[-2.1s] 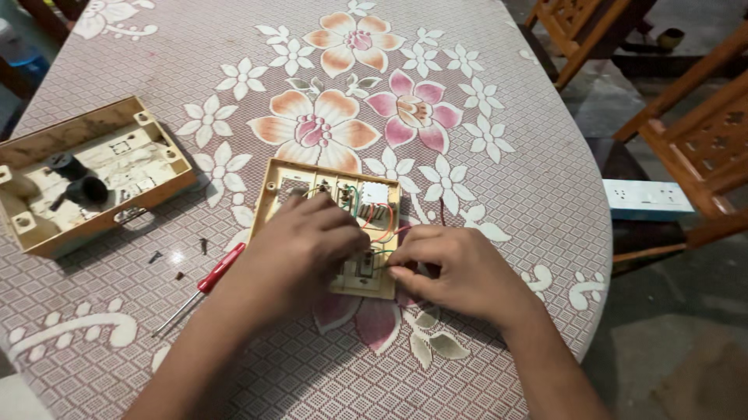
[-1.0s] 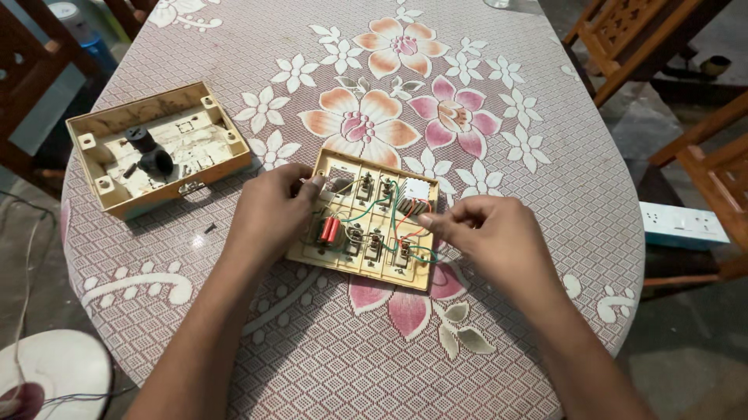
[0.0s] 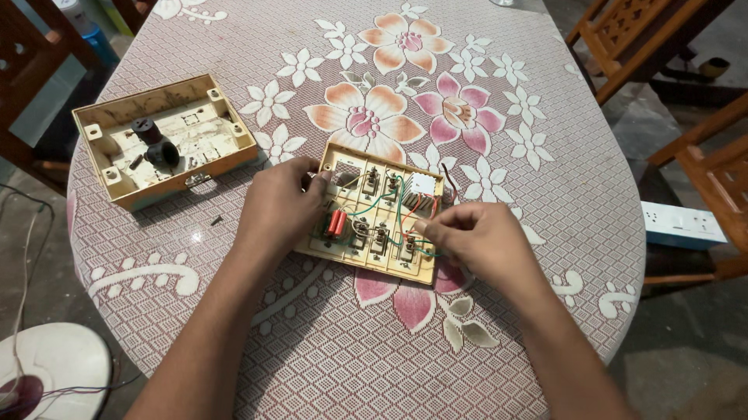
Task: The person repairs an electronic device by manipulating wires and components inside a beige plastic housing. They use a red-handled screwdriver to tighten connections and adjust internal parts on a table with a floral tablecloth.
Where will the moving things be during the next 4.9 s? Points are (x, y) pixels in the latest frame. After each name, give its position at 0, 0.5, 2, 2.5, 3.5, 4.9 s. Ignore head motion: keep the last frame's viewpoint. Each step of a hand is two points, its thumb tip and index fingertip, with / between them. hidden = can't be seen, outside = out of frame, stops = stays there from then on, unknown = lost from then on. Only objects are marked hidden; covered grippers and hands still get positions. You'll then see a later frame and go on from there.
left hand: (325, 176)/(319, 172) (328, 176)/(322, 169) (380, 222)/(382, 209) (386, 234)/(392, 221) (398, 231)/(393, 221) (337, 156)/(327, 160)
right hand: (420, 226)/(429, 245) (414, 231)/(428, 250) (414, 224)/(411, 220) (415, 227)/(409, 223) (424, 217)/(418, 229) (427, 219)/(424, 220)

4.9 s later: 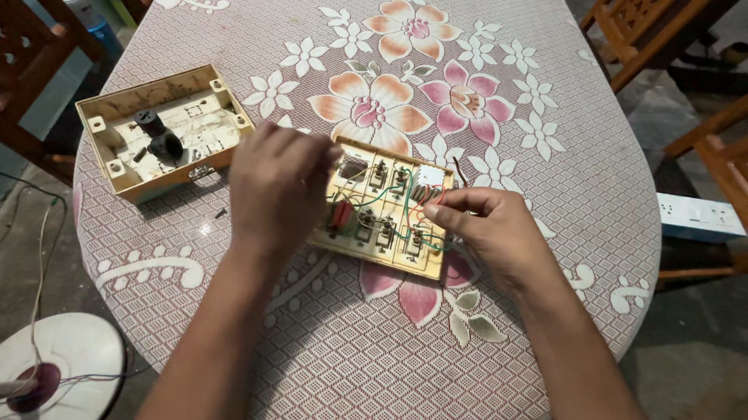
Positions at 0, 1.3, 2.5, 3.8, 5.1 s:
thin red wire: (439, 198) (424, 209) (428, 212) (433, 218) (432, 217)
left hand: (340, 146)/(331, 150) (334, 166)/(321, 172) (336, 161)/(322, 177) (379, 211)/(388, 201) (363, 254)/(402, 230)
right hand: (432, 209)/(430, 210) (416, 227)/(412, 226) (425, 235)/(419, 228) (439, 236)/(434, 238) (443, 250)/(439, 250)

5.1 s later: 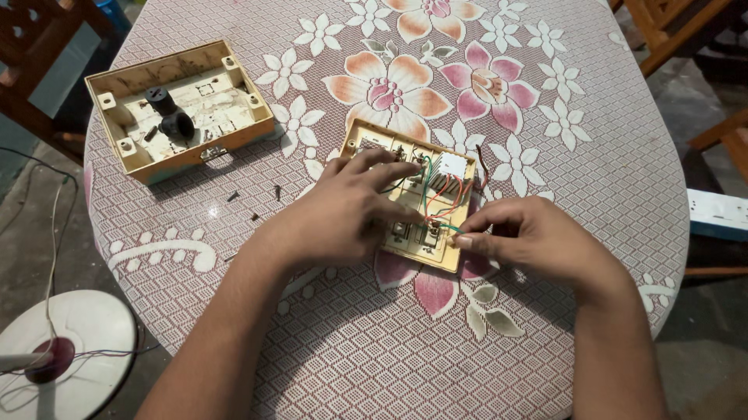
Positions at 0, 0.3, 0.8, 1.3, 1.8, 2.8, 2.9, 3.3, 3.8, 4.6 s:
left hand: (377, 246)/(418, 222) (386, 233)/(429, 206) (378, 238)/(432, 215) (381, 244)/(428, 215) (379, 242)/(425, 215) (376, 244)/(424, 213) (379, 245)/(422, 215) stops
right hand: (461, 244)/(456, 243) (461, 245)/(458, 246) (460, 242)/(453, 241) (456, 231)/(438, 220) (454, 220)/(442, 217) (442, 207)/(438, 211) (442, 207)/(439, 212) (443, 206)/(438, 212) (443, 211)/(439, 210) (441, 212)/(438, 209)

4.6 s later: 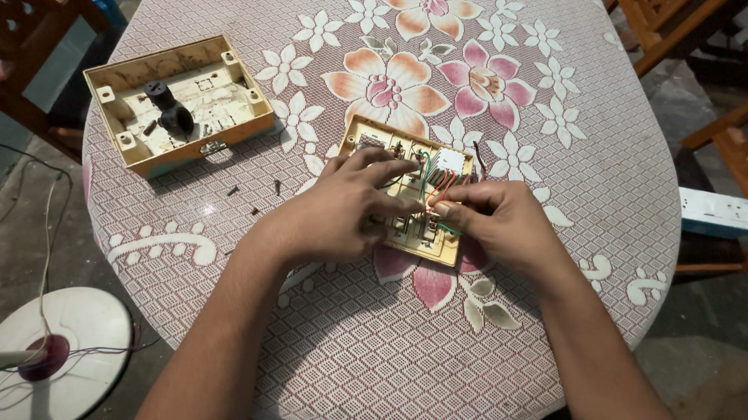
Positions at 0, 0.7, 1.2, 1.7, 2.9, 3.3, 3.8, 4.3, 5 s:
left hand: (382, 242)/(427, 210) (381, 246)/(421, 217) (384, 247)/(419, 217) (381, 247)/(420, 220) (390, 253)/(423, 221) (387, 254)/(423, 222) (387, 253)/(425, 222) (385, 256)/(425, 222) (403, 220)/(423, 192)
right hand: (441, 207)/(438, 204) (444, 212)/(440, 209) (446, 208)/(442, 210) (449, 210)/(444, 210) (463, 237)/(455, 228) (458, 236)/(459, 234) (456, 237)/(459, 236) (457, 234)/(459, 233) (467, 223)/(462, 223)

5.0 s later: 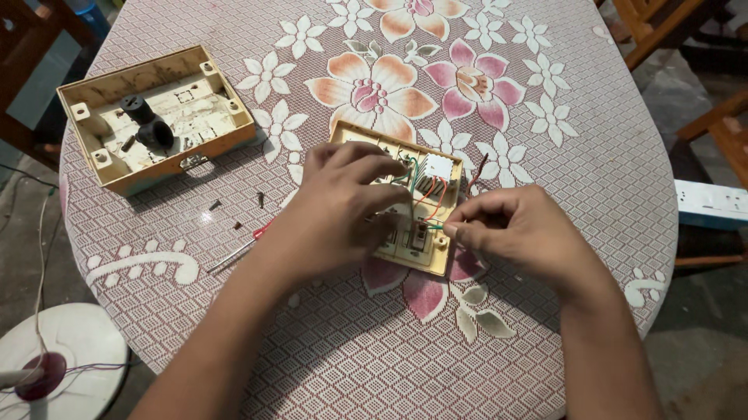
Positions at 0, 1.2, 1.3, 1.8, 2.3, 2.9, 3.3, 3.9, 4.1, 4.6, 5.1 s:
left hand: (389, 232)/(409, 203) (425, 239)/(408, 224) (408, 223)/(396, 217) (407, 240)/(419, 219) (419, 231)/(417, 222) (415, 240)/(408, 233) (434, 237)/(413, 228) (406, 239)/(412, 224) (414, 230)/(409, 219) (410, 230)/(400, 216) (410, 237)/(411, 224)

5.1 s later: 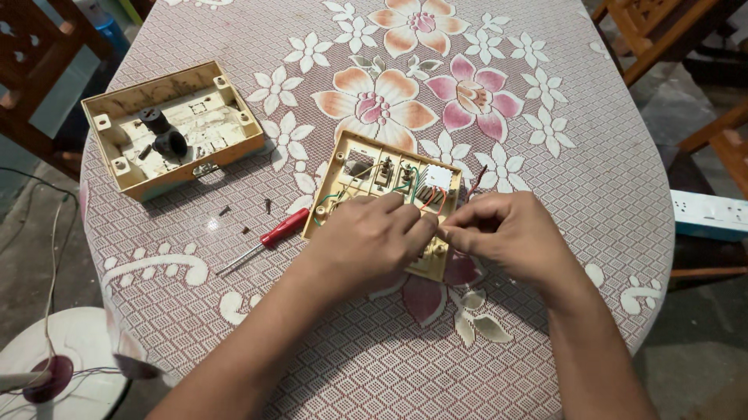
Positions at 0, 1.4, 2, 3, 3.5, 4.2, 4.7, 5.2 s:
left hand: (411, 240)/(412, 228) (376, 238)/(411, 215) (382, 258)/(421, 230) (376, 258)/(408, 237) (377, 263)/(410, 237) (375, 262)/(409, 236) (378, 265)/(406, 238) (380, 266)/(408, 239)
right hand: (450, 236)/(447, 229) (451, 248)/(444, 247) (454, 253)/(449, 252) (445, 252)/(446, 254) (440, 251)/(448, 258) (437, 250)/(443, 257) (440, 249)/(441, 251) (432, 253)/(437, 243)

